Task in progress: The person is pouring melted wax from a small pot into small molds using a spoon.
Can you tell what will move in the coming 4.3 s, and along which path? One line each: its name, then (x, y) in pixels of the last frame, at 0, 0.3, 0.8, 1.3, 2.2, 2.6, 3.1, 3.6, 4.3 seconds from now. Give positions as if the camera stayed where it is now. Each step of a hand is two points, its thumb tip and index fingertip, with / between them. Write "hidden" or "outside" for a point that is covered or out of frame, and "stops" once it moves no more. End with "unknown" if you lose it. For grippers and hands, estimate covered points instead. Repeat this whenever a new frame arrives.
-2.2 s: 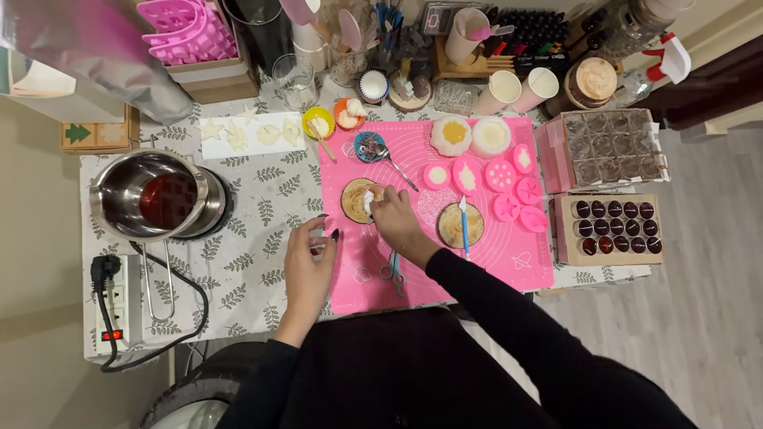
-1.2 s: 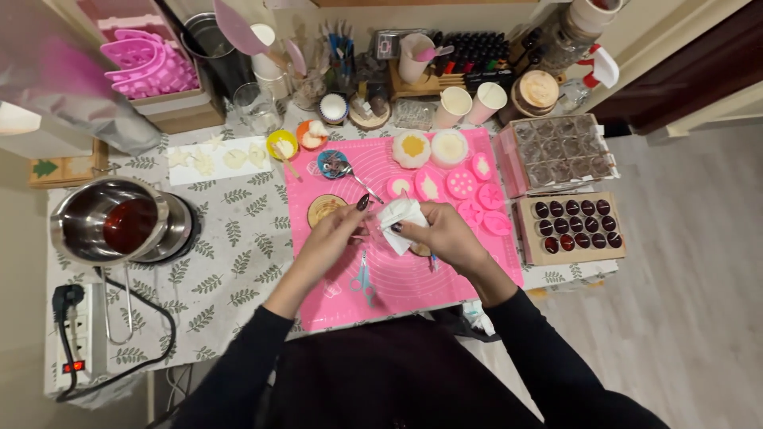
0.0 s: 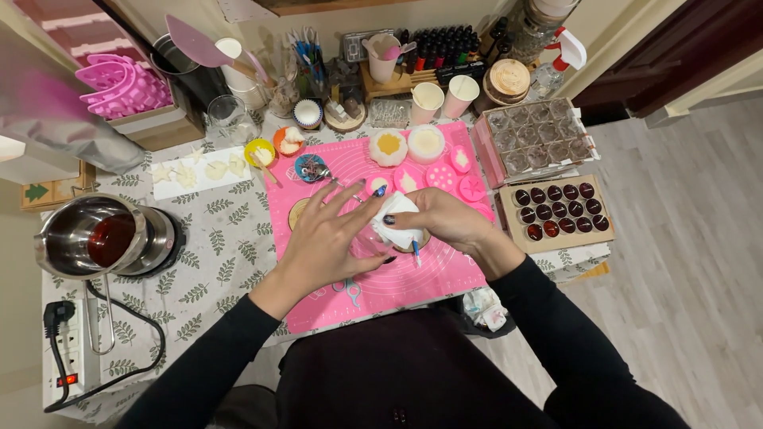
white paper tissue: (397, 220) (391, 224) (395, 209) (393, 200) (392, 206) (381, 210) (389, 212) (383, 215) (340, 213)
small clear glass cup: (371, 234) (365, 234) (372, 220) (369, 219) (373, 220) (358, 220) (365, 223) (354, 219) (299, 224)
left hand: (385, 257)/(385, 195) (378, 262)/(377, 202) (377, 232)/(364, 195) (380, 240)/(357, 195) (385, 243)/(360, 201) (343, 215)/(367, 219) (359, 228)/(375, 211) (368, 239)/(343, 188) (248, 194)/(250, 187)
right hand: (392, 219)/(383, 222) (387, 229)/(381, 229) (391, 204)/(383, 207) (389, 197)/(382, 209) (388, 203)/(381, 211) (379, 219)/(371, 213) (388, 229)/(382, 221) (381, 221)/(370, 218) (348, 228)/(343, 218)

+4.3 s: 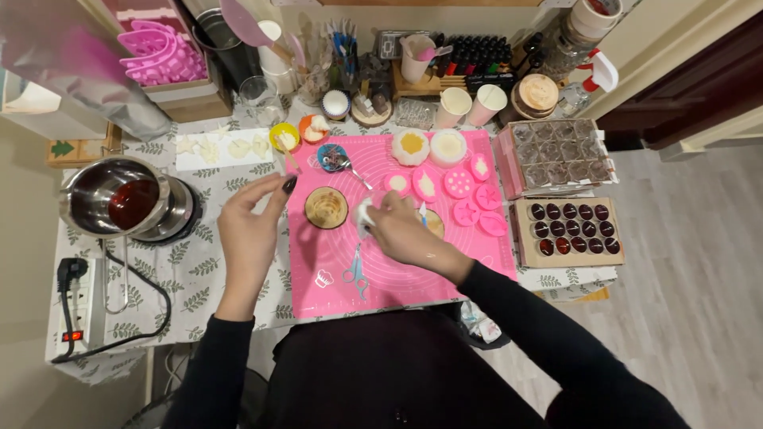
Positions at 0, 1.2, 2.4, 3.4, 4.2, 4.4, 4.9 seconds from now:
white paper tissue: (365, 214) (432, 284) outside (700, 423) (634, 328) (634, 328) hidden
left hand: (282, 186)/(284, 180) (425, 272)/(431, 266) (708, 425)/(684, 414) (641, 395)/(626, 378) (588, 357)/(579, 341) (584, 352)/(573, 352) (676, 366)/(652, 386)
right hand: (371, 230)/(367, 220) (444, 295)/(453, 264) outside/(688, 421) (693, 424)/(681, 409) (538, 342)/(538, 341) (542, 359)/(540, 360) (645, 416)/(638, 411)

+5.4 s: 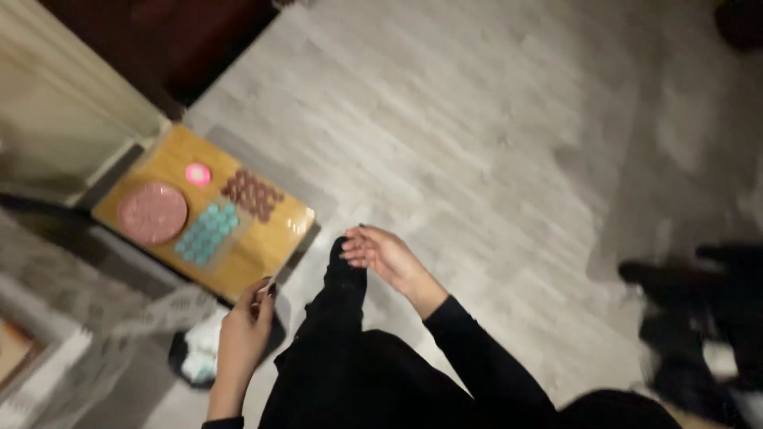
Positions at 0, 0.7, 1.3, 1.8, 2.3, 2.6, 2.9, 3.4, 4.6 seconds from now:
left hand: (268, 297)/(266, 283) outside outside outside (235, 106)/(229, 117) (229, 183)/(212, 189) (195, 220)/(168, 233) (96, 424)/outside outside
right hand: (365, 229)/(348, 237) outside outside outside (208, 13)/(217, 28) (224, 87)/(226, 98) (233, 137)/(225, 150) (149, 270)/(140, 282) outside

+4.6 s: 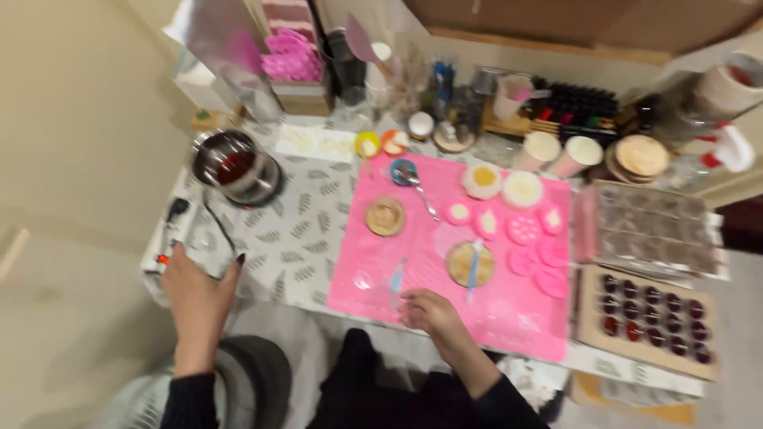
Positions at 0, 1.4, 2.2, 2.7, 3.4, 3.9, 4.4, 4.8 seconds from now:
steel melting pot with wire handle: (227, 161) (215, 128) (345, 182) (622, 377) (437, 280) (359, 197) (476, 232) outside
long metal spoon: (421, 194) (421, 194) (421, 194) (421, 194) (421, 194) (429, 203) (536, 267) outside
left hand: (234, 262)/(177, 237) (229, 200)/(233, 209) (319, 247)/(312, 262) (527, 393)/(516, 410) (397, 335)/(388, 355) (341, 276)/(334, 292) (426, 301)/(414, 315) outside
right hand: (416, 298)/(404, 297) (256, 215)/(278, 199) (442, 299)/(434, 287) outside (481, 303)/(481, 296) (437, 223)/(440, 222) (539, 295)/(529, 290) outside

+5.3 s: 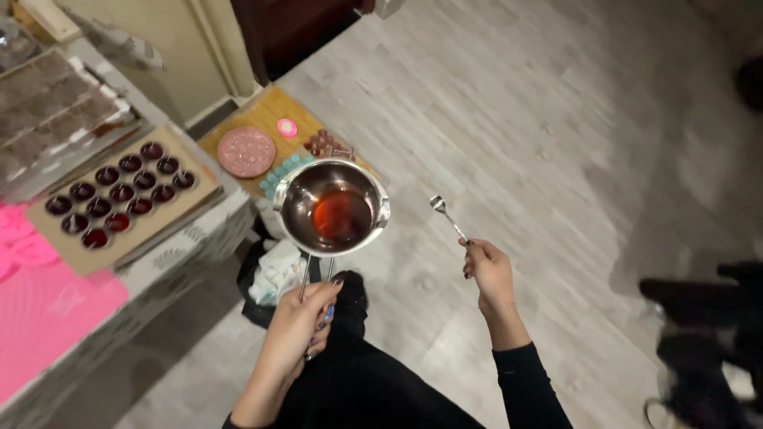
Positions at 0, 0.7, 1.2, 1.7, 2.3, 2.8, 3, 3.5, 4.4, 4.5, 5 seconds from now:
steel melting pot with wire handle: (331, 207) (312, 71) (319, 110) (318, 152) (295, 150) (293, 151) (299, 150) (302, 147) (294, 150) stops
long metal spoon: (454, 224) (413, 93) (382, 121) (377, 146) (343, 119) (324, 117) (311, 133) (315, 140) (319, 121) stops
left hand: (335, 286)/(322, 312) (349, 134)/(350, 158) (348, 153)/(352, 165) (337, 178)/(341, 185) (321, 173)/(332, 182) (322, 172)/(330, 179) (327, 173)/(335, 180) (328, 169)/(336, 176) (323, 170)/(331, 176) stops
right hand: (471, 246)/(460, 245) (435, 105)/(427, 108) (401, 127)/(395, 130) (393, 147)/(388, 150) (356, 117)/(352, 120) (333, 107)/(329, 107) (317, 124)/(314, 125) (319, 129)/(317, 131) (325, 110)/(323, 113) stops

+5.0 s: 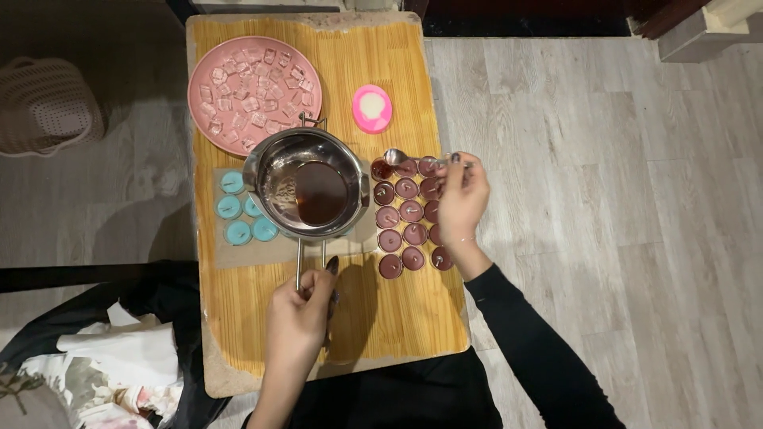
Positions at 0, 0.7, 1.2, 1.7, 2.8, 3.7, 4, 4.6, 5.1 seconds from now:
steel melting pot with wire handle: (306, 182) (325, 179) (311, 178) (313, 176) (322, 181) (316, 181) (315, 183) stops
long metal spoon: (426, 161) (375, 179) (400, 160) (409, 171) (384, 186) (404, 195) (412, 175) (369, 193) (411, 178)
right hand: (454, 160)/(447, 159) (399, 164)/(391, 169) (428, 150)/(421, 151) (435, 170)/(430, 167) (410, 172)/(404, 174) (427, 197)/(422, 190) (443, 169)/(434, 171) (393, 180)/(384, 182) (438, 168)/(429, 169)

